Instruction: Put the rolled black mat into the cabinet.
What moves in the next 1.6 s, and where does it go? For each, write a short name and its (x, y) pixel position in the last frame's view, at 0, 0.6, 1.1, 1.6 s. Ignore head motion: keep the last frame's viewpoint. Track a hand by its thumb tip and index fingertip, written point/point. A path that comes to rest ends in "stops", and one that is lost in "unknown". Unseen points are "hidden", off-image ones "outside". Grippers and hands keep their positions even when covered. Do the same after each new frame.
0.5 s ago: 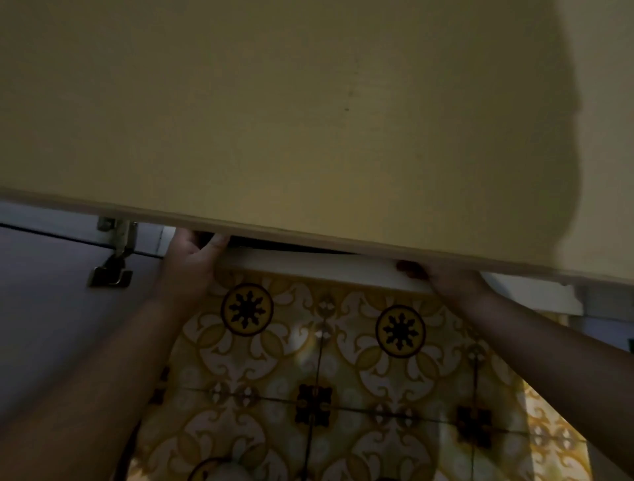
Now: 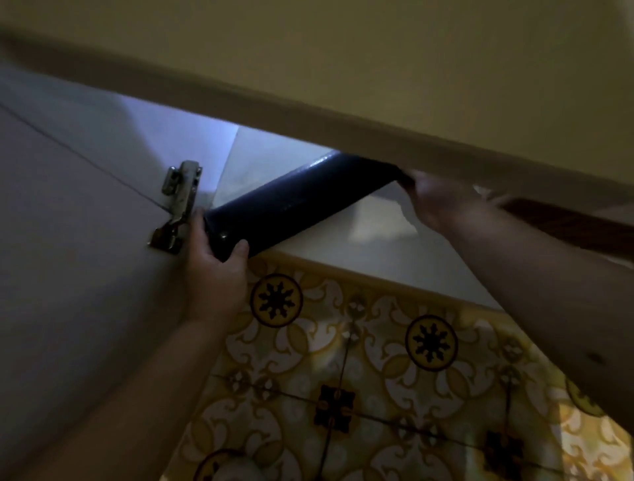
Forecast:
rolled black mat: (302, 198) (273, 179) (250, 146) (256, 172)
left hand: (242, 237)/(198, 203) (245, 240)/(218, 244) (235, 210)/(210, 221) (241, 212)/(205, 216)

